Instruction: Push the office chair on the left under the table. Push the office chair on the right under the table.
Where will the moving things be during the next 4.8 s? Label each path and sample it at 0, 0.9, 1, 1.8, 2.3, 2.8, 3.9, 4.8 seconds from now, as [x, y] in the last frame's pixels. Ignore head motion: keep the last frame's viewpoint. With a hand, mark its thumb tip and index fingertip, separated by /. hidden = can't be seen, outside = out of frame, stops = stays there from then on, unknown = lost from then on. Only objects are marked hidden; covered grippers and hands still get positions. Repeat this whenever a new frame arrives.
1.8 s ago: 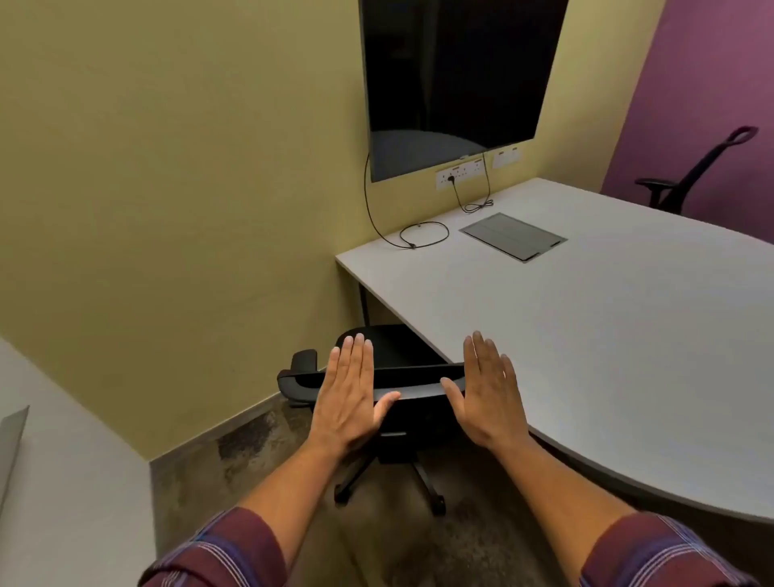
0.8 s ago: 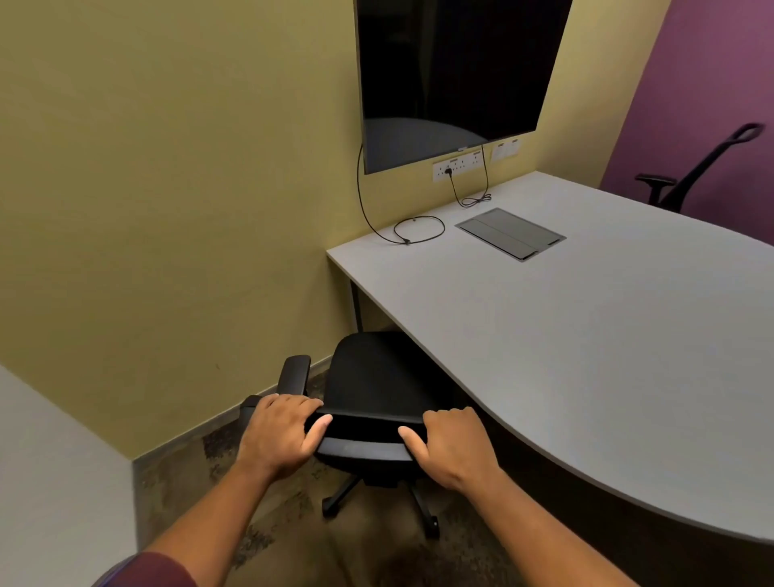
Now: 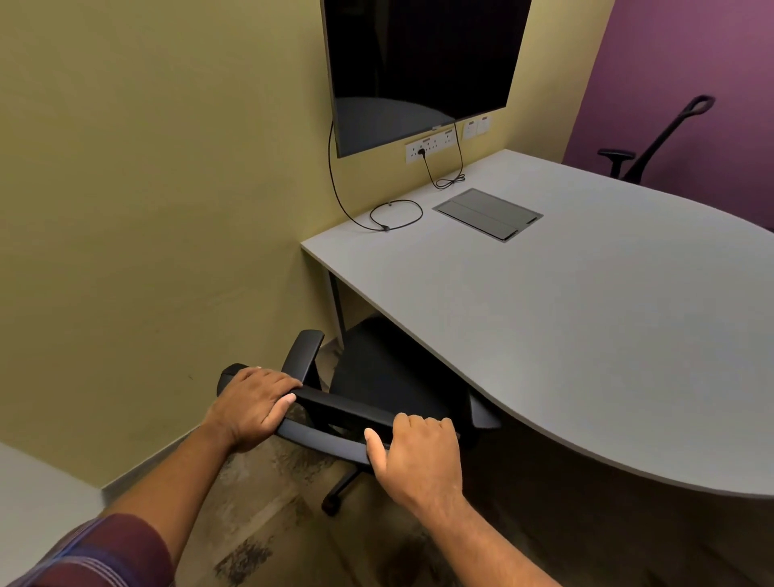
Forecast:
black office chair: [363, 411] [355, 342] [352, 334] [336, 293] [336, 291] [360, 313] hidden hidden
left hand: [289, 393]/[294, 387] [319, 304]/[315, 306] [318, 296]/[314, 298] [311, 245]/[315, 252] [308, 241]/[312, 247] [327, 245]/[331, 253] [693, 549]/[727, 523] unknown
right hand: [365, 431]/[399, 455] [338, 352]/[374, 357] [334, 343]/[371, 347] [317, 274]/[348, 291] [312, 265]/[342, 283] [369, 286]/[398, 291] outside unknown

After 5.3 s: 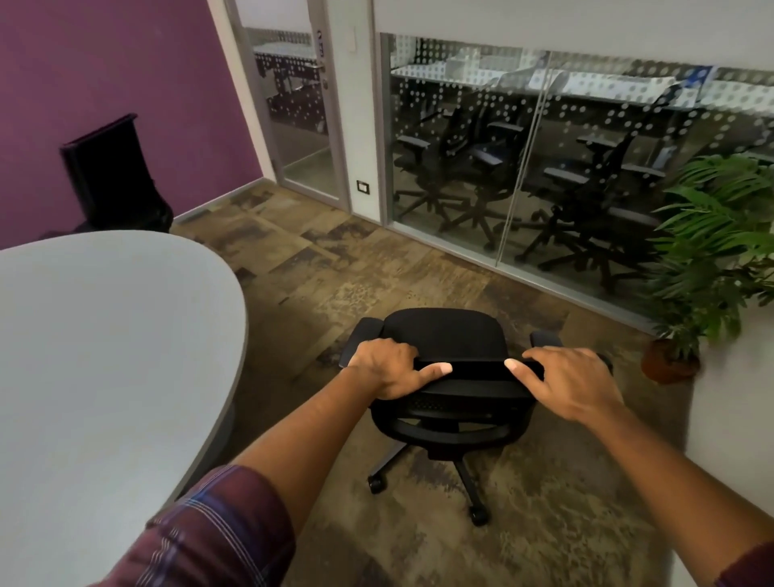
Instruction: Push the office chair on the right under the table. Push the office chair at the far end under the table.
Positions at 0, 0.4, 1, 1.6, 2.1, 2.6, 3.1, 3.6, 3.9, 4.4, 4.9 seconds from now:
black office chair: [453, 402] [419, 419] [318, 481] [238, 564] [212, 538] [194, 500] [182, 474] [197, 457] [204, 415] [204, 415] hidden
left hand: [454, 366]/[410, 366] [427, 390]/[381, 394] [320, 467]/[274, 505] [251, 538]/outside [192, 514]/[160, 575] [140, 483]/[121, 538] [103, 470]/[95, 510] [100, 462]/[76, 493] [110, 390]/[60, 419] [173, 276]/[127, 277] [239, 219]/[207, 216]
right hand: [514, 359]/[531, 350] [489, 375]/[504, 361] [394, 413]/[406, 393] [316, 430]/[331, 407] [252, 417]/[265, 397] [191, 394]/[223, 387] [166, 381]/[206, 375] [159, 381]/[171, 363] [161, 339]/[164, 316] [221, 242]/[226, 213] [272, 205]/[279, 184]

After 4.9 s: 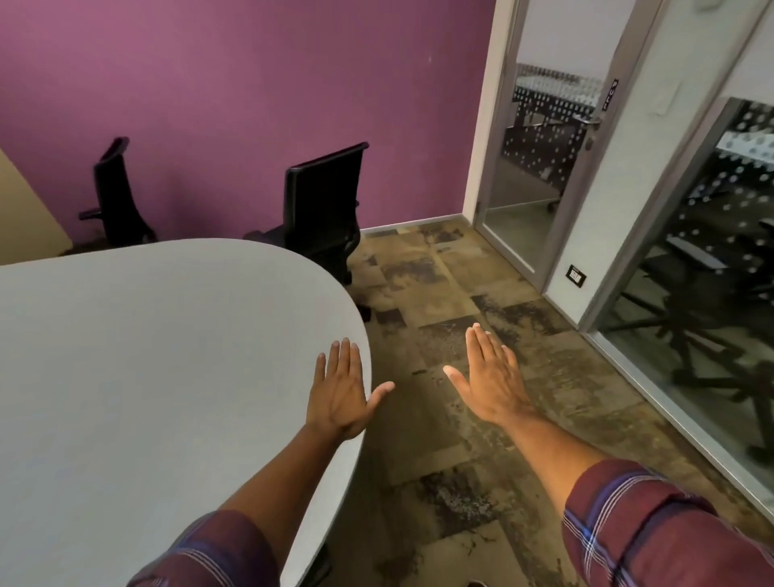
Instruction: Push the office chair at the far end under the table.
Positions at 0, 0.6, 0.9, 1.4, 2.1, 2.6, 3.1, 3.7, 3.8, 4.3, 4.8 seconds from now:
black office chair: [321, 218] [321, 218] [321, 218] [321, 218] [332, 202] [323, 199] [311, 189] [297, 182] [295, 181] [283, 177] [259, 178]
left hand: [389, 382]/[354, 343] [454, 292]/[421, 269] [441, 249]/[413, 234] [404, 198]/[380, 186] [333, 146]/[311, 160] [318, 149]/[307, 169] [320, 142]/[312, 161] [324, 130]/[312, 153] [323, 128]/[308, 152] [300, 133]/[304, 147] [276, 127]/[264, 154]
right hand: [447, 367]/[473, 330] [489, 285]/[506, 260] [469, 242]/[483, 225] [425, 190]/[434, 179] [361, 140]/[358, 137] [340, 146]/[338, 152] [328, 138]/[322, 144] [304, 131]/[297, 137] [299, 131]/[292, 136] [273, 132]/[266, 139] [238, 137]/[229, 144]

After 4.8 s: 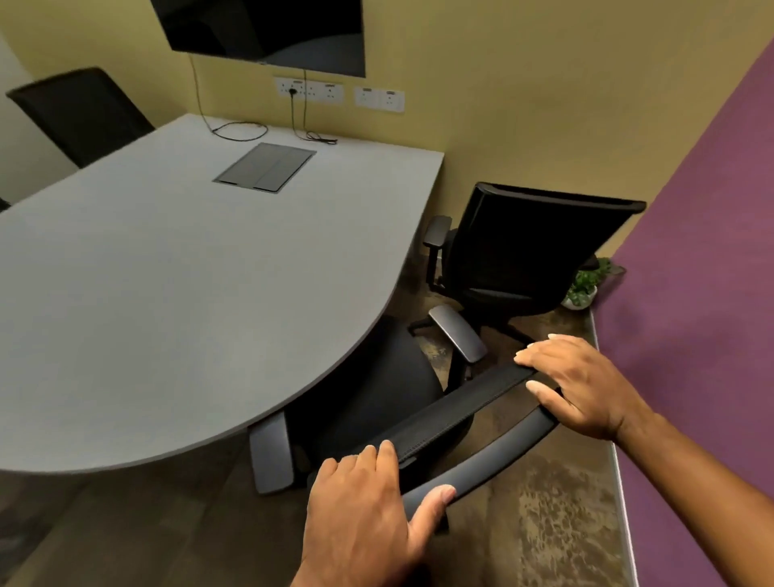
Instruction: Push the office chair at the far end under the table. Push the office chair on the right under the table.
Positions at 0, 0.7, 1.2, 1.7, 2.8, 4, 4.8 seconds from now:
black office chair: [405, 424] [396, 366] [387, 334] [374, 331] [391, 311] stops
black office chair: [522, 257] [522, 257] [522, 257] [522, 257] [522, 257] [516, 255] [496, 242]
left hand: [452, 499]/[401, 431] [433, 341]/[391, 378] [388, 297]/[366, 335] [351, 294]/[332, 327] [452, 224]/[400, 222] [533, 188]/[497, 202] [513, 177]/[485, 199]
right hand: [531, 379]/[522, 357] [468, 276]/[457, 271] [426, 244]/[426, 253] [412, 245]/[424, 254] [463, 213]/[454, 192] [585, 192]/[592, 207] [559, 177]/[562, 188]

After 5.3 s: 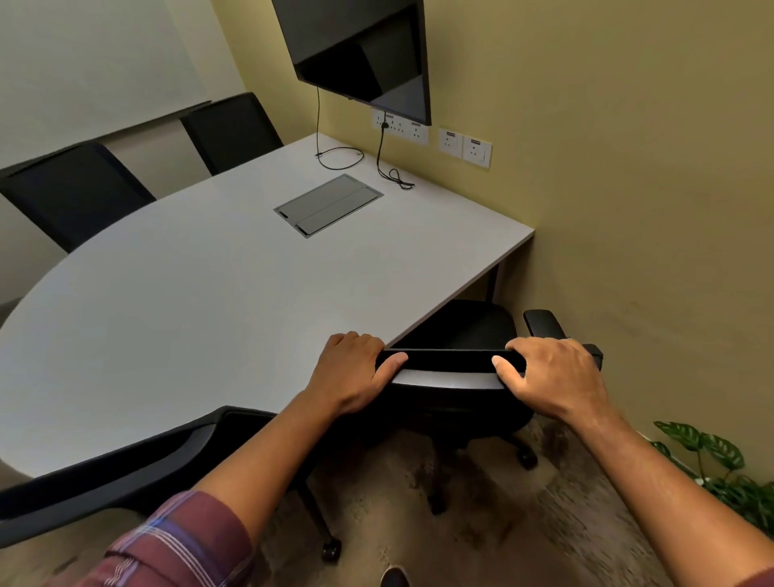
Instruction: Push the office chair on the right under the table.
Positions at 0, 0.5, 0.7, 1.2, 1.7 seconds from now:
black office chair: [453, 387] [445, 341] [452, 330] [478, 299] [477, 280]
left hand: [402, 349]/[376, 363] [417, 335]/[382, 351] [435, 325]/[399, 344] [465, 296]/[435, 324] [451, 274]/[427, 305]
right hand: [498, 352]/[510, 353] [498, 305]/[501, 301] [504, 289]/[507, 287] [510, 254]/[507, 250] [496, 233]/[490, 240]

